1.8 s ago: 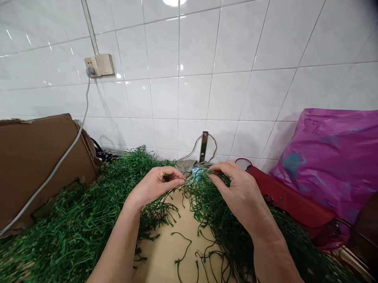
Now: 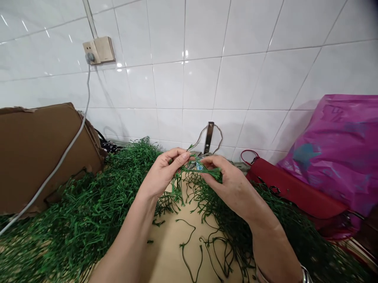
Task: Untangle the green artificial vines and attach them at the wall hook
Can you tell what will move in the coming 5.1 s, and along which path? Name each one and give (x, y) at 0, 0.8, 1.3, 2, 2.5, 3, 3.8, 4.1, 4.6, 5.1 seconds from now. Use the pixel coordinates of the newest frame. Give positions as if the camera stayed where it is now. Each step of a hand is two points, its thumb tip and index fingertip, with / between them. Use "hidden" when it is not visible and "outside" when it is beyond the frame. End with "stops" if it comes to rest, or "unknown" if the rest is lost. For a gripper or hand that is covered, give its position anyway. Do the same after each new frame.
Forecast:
small bunch of green artificial vines: (187, 171) (192, 174) (201, 160) (207, 166) (194, 174) (203, 175) (200, 173) (202, 175) (194, 174) (202, 175)
left hand: (190, 153)/(188, 163) (194, 173)/(195, 171) (190, 161)/(179, 169) (194, 165)/(193, 170) (196, 165)/(198, 170) (200, 170)/(200, 169) (197, 167)/(201, 168) (198, 168)/(200, 170) (191, 164)/(188, 169) (200, 171)/(199, 173)
right hand: (202, 171)/(199, 165) (200, 170)/(200, 162) (216, 153)/(215, 151) (224, 156)/(223, 155) (206, 168)/(202, 161) (208, 166)/(207, 162) (208, 164)/(204, 162) (214, 164)/(209, 165) (248, 162)/(243, 162) (207, 168)/(203, 170)

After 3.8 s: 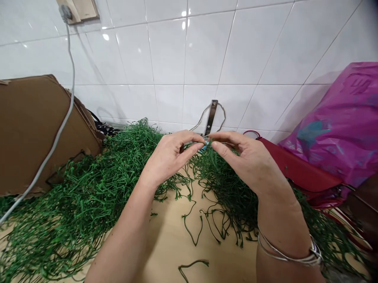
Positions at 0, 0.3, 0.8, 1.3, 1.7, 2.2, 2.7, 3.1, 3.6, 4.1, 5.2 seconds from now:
small bunch of green artificial vines: (205, 151) (207, 154) (198, 153) (208, 154) (210, 156) (207, 159) (208, 158) (206, 159) (210, 154) (208, 155) (201, 148)
left hand: (203, 144)/(206, 146) (204, 146)/(205, 148) (197, 141)/(193, 147) (206, 149)/(204, 152) (210, 156)/(199, 163) (207, 149)/(199, 158) (209, 154)/(202, 163) (207, 154)/(202, 163) (211, 155)/(202, 165) (206, 150)/(200, 161) (203, 140)/(201, 151)
right hand: (215, 142)/(210, 140) (220, 142)/(214, 144) (254, 140)/(249, 140) (214, 146)/(208, 148) (223, 143)/(217, 145) (258, 140)/(249, 133) (214, 153)/(211, 157) (210, 157)/(207, 155) (217, 147)/(209, 151) (220, 151)/(214, 150) (212, 151)/(205, 137)

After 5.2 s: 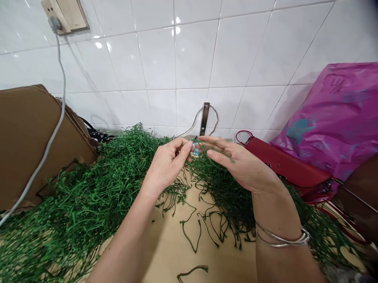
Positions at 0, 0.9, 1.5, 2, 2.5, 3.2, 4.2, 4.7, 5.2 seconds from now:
small bunch of green artificial vines: (194, 151) (202, 156) (204, 160) (197, 172) (187, 157) (206, 170) (201, 147) (207, 151) (203, 163)
left hand: (195, 143)/(193, 154) (201, 153)/(200, 161) (196, 153)/(188, 164) (209, 157)/(197, 172) (190, 142)/(188, 157) (214, 156)/(204, 176) (197, 149)/(196, 146) (203, 151)/(199, 161) (209, 153)/(208, 162)
right hand: (204, 153)/(197, 140) (203, 157)/(194, 155) (210, 152)/(215, 162) (228, 142)/(228, 149) unknown

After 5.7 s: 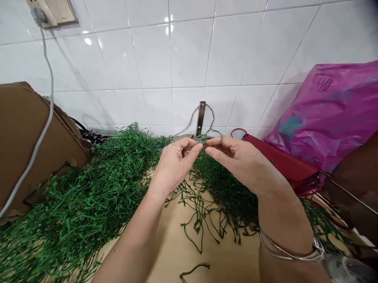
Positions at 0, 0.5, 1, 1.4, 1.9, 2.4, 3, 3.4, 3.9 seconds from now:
small bunch of green artificial vines: (203, 148) (204, 149) (212, 157) (199, 141) (205, 142) (203, 144) (202, 142) (203, 145) (245, 169)
left hand: (203, 146)/(200, 155) (203, 149)/(200, 157) (217, 156)/(209, 168) (200, 145)/(202, 145) (205, 149)/(204, 146) (208, 151)/(204, 161) (211, 148)/(195, 159) (209, 151)/(198, 159) (235, 168)/(220, 179)
right hand: (205, 147)/(203, 150) (206, 148)/(205, 151) (218, 142)/(222, 148) (266, 139)/(260, 136) (208, 148)/(209, 149) (212, 148)/(208, 147) (208, 147)/(205, 148) (211, 145)/(207, 148) (235, 145)/(230, 148)

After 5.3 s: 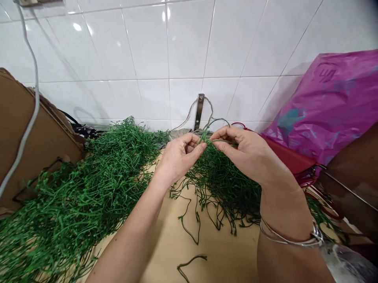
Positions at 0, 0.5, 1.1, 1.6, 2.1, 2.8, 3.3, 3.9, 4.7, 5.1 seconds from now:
small bunch of green artificial vines: (206, 138) (206, 139) (201, 137) (205, 136) (223, 142) (182, 141) (172, 129) (183, 157) (173, 119) (202, 132)
left hand: (207, 145)/(202, 150) (208, 144)/(196, 152) (209, 139)/(204, 148) (209, 139)/(208, 143) (220, 147)/(217, 150) (180, 124)/(177, 132) (175, 121)/(173, 128) (180, 132)/(178, 134) (170, 117)/(173, 119) (204, 146)/(199, 132)
right hand: (214, 142)/(211, 144) (211, 138)/(209, 146) (248, 145)/(246, 141) (212, 143)/(210, 145) (217, 140)/(215, 137) (192, 154)/(187, 164) unknown

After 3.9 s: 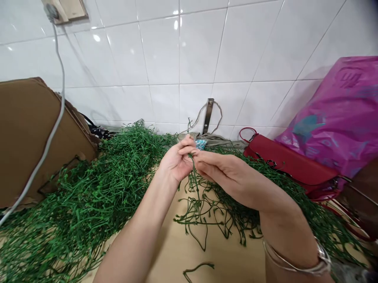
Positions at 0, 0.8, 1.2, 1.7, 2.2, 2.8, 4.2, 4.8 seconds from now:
small bunch of green artificial vines: (193, 161) (184, 124) (212, 137) (205, 136) (209, 133) (210, 137) (211, 140) (214, 140)
left hand: (189, 136)/(188, 139) (181, 122)/(184, 124) (213, 152)/(209, 137) (199, 150)/(211, 144) (207, 140)/(203, 152) (207, 140)/(203, 156) (208, 142)/(203, 156) (215, 145)/(209, 161)
right hand: (196, 160)/(200, 177) (197, 162)/(200, 170) (214, 141)/(214, 154) (228, 136)/(220, 134) (218, 143)/(213, 147) (235, 131)/(232, 136) (207, 150)/(203, 151) (227, 141)/(225, 144)

